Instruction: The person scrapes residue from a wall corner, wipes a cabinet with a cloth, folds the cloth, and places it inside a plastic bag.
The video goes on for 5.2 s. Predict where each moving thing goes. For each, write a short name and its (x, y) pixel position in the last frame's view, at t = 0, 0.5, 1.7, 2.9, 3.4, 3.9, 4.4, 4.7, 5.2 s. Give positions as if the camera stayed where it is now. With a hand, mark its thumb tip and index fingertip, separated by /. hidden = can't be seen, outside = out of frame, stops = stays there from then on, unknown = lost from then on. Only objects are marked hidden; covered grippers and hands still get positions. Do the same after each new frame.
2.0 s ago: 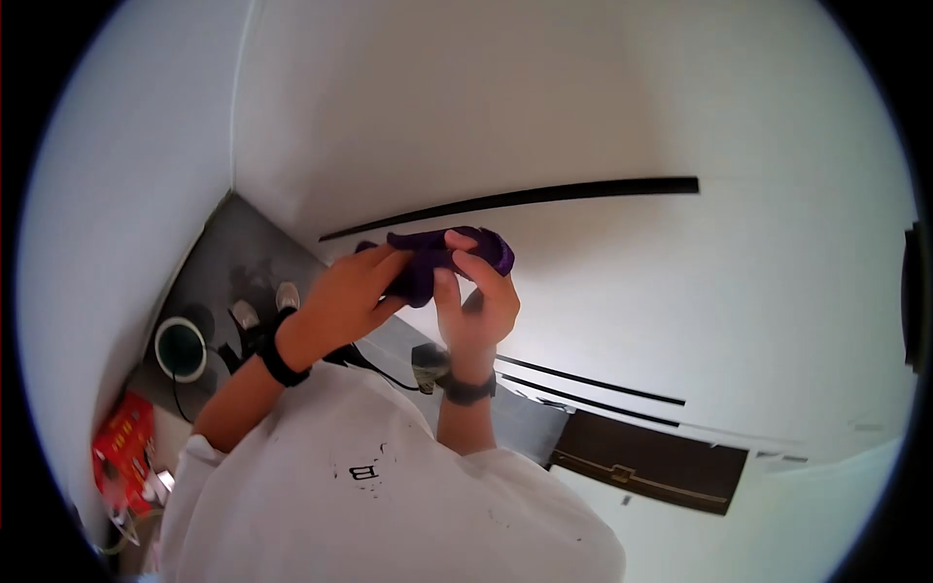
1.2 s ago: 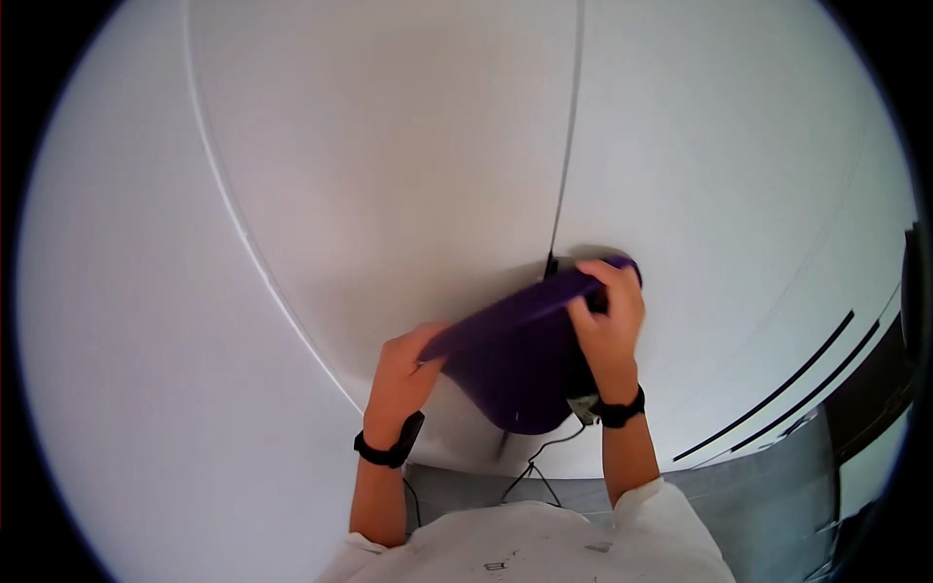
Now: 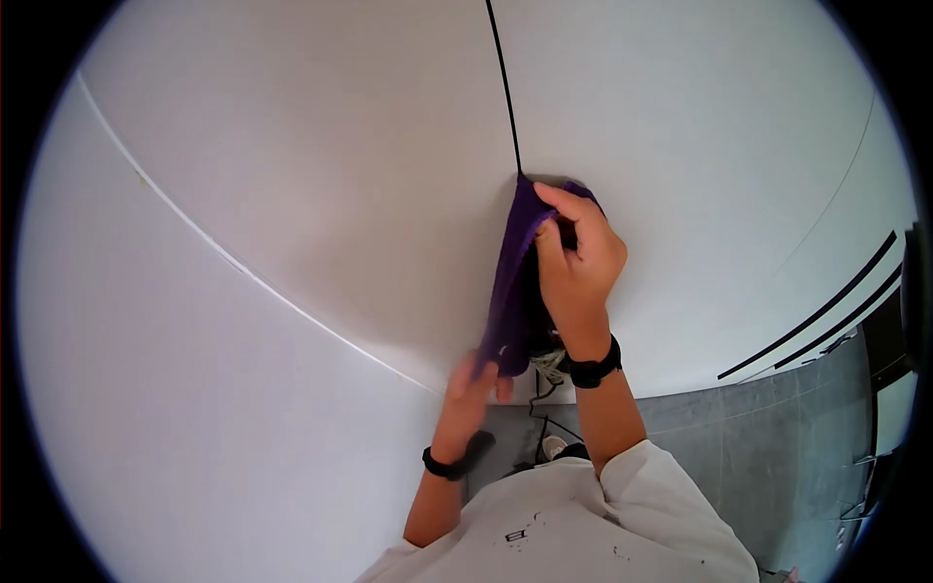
purple cloth: (520, 277) (536, 277) (519, 316) (527, 277) (552, 242) (516, 282) (493, 250) (507, 256) (530, 321)
left hand: (491, 361)/(500, 370) (493, 378)/(505, 379) (457, 372)/(455, 355) (413, 231)/(403, 182) (435, 157)/(420, 98) (400, 210)/(370, 189) (391, 203)/(399, 221) (439, 226)/(441, 260) (547, 317)/(540, 321)
right hand: (543, 217)/(542, 190) (570, 226)/(562, 201) (547, 286)/(544, 273) (601, 282)/(604, 259) (609, 282)/(605, 276) (583, 308)/(570, 306) (562, 287)/(548, 284) (571, 287)/(556, 285) (567, 307)/(558, 302)

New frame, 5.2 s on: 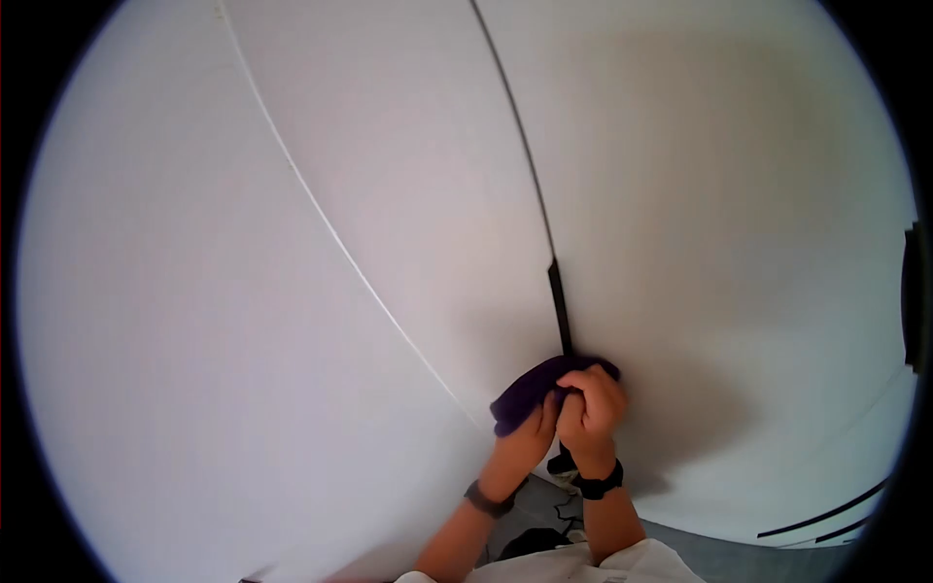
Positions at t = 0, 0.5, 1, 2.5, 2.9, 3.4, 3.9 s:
purple cloth: (538, 385) (635, 386) (781, 430) hidden hidden hidden hidden
left hand: (555, 389)/(555, 392) (624, 407)/(614, 386) (778, 468)/(803, 451) unknown
right hand: (578, 387)/(566, 377) (674, 418)/(685, 400) (814, 431)/(830, 433) unknown

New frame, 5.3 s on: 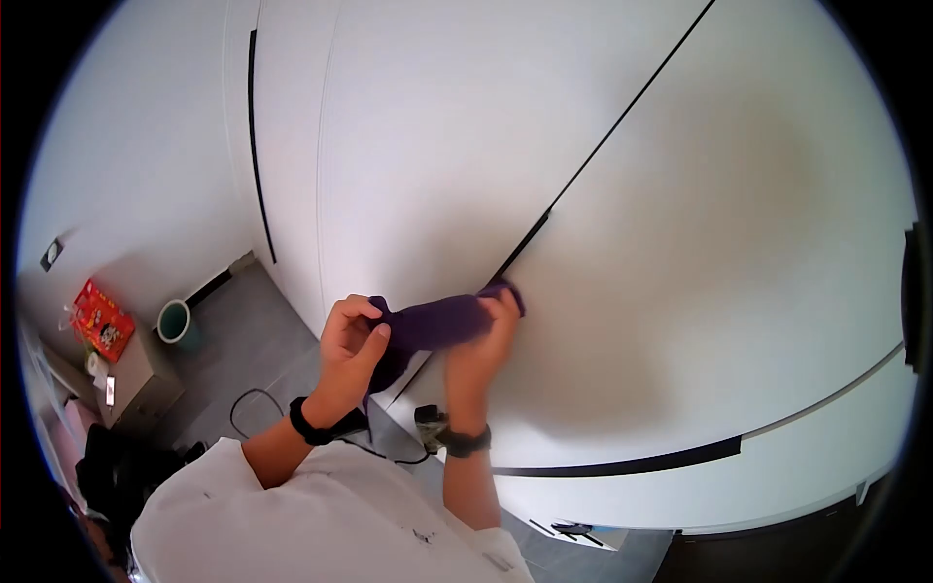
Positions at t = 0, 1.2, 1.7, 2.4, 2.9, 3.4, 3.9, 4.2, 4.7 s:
purple cloth: (434, 324) (474, 294) (478, 274) (482, 270) (499, 273) (500, 280) (480, 301) (451, 323) (456, 309)
left hand: (386, 330)/(376, 313) (445, 361)/(439, 349) (462, 362)/(457, 349) (463, 352)/(465, 341) (497, 342)/(491, 305) (478, 327)/(481, 312) (460, 342)/(461, 337) (443, 355)/(442, 353) (433, 349)/(431, 354)
right hand: (464, 309)/(482, 297) (521, 278)/(529, 254) (533, 252)/(537, 225) (538, 243)/(537, 214) (552, 244)/(555, 221) (552, 251)/(555, 239) (532, 270)/(552, 262) (483, 313)/(499, 311) (515, 285)/(529, 287)

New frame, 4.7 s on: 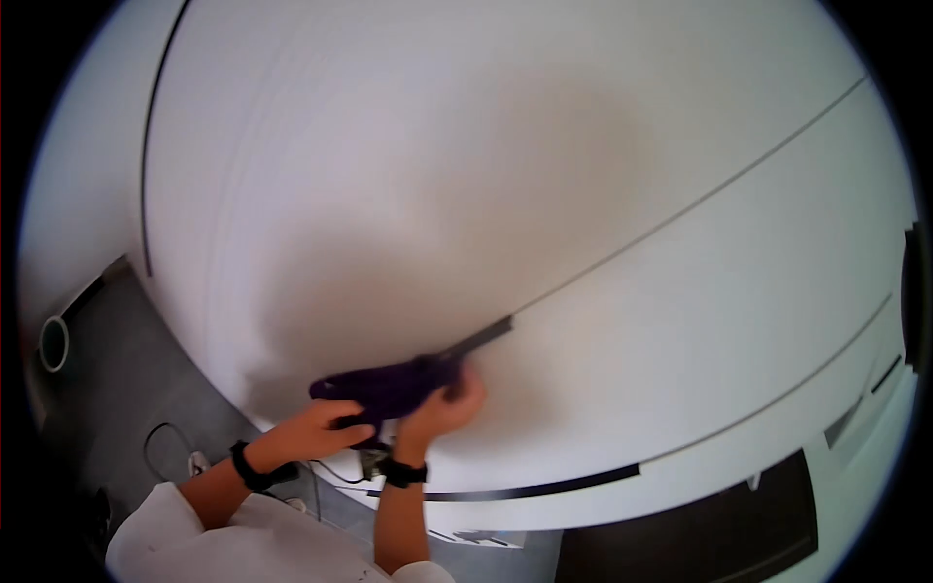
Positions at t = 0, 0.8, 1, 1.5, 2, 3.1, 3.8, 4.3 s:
purple cloth: (386, 389) (389, 389) (392, 386) (371, 405) (366, 403) (372, 437) outside outside
left hand: (368, 433)/(362, 432) (369, 418)/(366, 407) (373, 424)/(372, 418) (339, 408)/(339, 414) (320, 407)/(328, 396) (367, 433)/(367, 437) outside outside
right hand: (446, 366)/(459, 367) (429, 369)/(442, 367) (422, 378)/(436, 372) (421, 376)/(430, 375) (428, 378)/(435, 376) (373, 452)/(386, 442) outside outside

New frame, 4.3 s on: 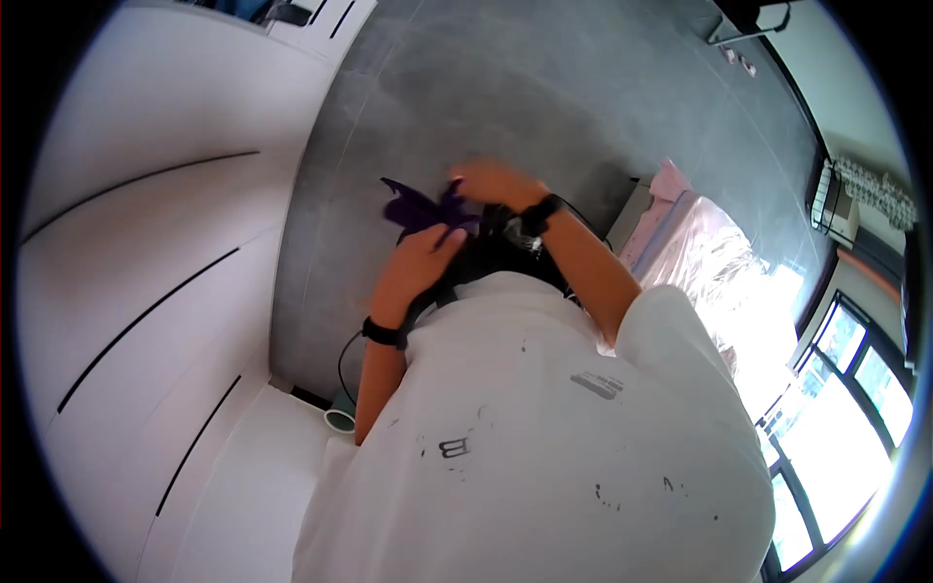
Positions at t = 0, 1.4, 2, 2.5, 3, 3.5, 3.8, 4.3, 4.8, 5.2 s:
purple cloth: (429, 211) (786, 255) (702, 216) (749, 243) (714, 221) (691, 206) (697, 200) (704, 230) (700, 210) (707, 222)
left hand: (454, 233)/(441, 244) (786, 249)/(770, 260) (736, 215)/(731, 226) (747, 240)/(741, 238) (708, 229)/(703, 228) (686, 207)/(689, 204) (692, 210)/(693, 207) (700, 218)/(702, 217) (692, 214)/(693, 206) (701, 226)/(705, 222)
right hand: (461, 192)/(458, 187) (800, 266)/(802, 256) (755, 244)/(749, 243) (761, 250)/(765, 240) (710, 218)/(714, 209) (691, 200)/(694, 190) (689, 195)/(693, 183) (719, 219)/(727, 211) (690, 192)/(698, 182) (702, 212)/(713, 204)

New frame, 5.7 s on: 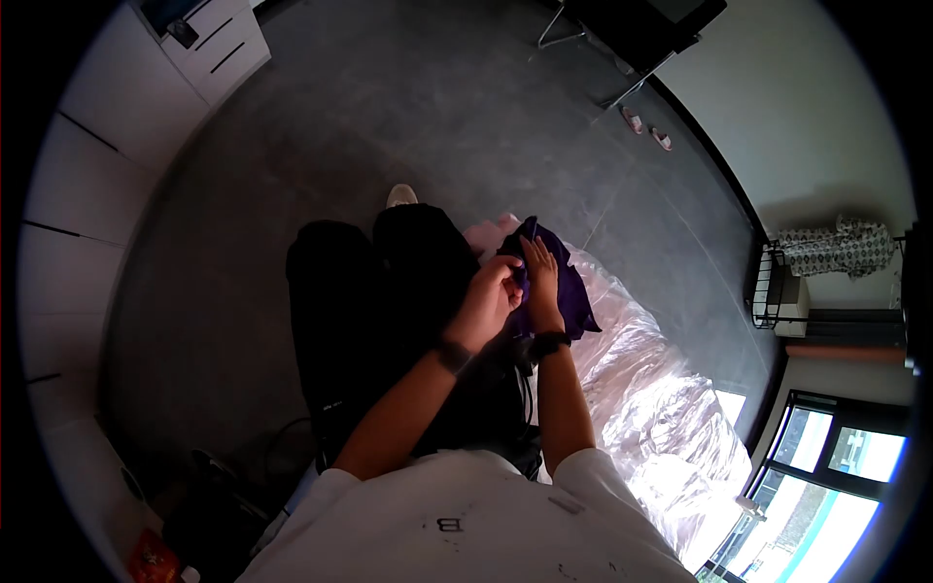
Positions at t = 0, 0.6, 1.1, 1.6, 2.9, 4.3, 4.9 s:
purple cloth: (551, 280) (556, 285) (565, 331) (604, 285) (547, 334) (559, 320) (641, 310)
left hand: (507, 265)/(515, 263) (520, 274)/(527, 277) (547, 306)/(542, 305) (528, 275)/(541, 277) (547, 341)/(547, 337) (518, 359)/(521, 348) (557, 278)/(566, 273)
right hand: (527, 260)/(529, 232) (527, 272)/(541, 242) (566, 332)/(600, 313) (646, 304)/(701, 278) (576, 358)/(585, 353) (600, 365)/(617, 344) (698, 341)/(706, 335)

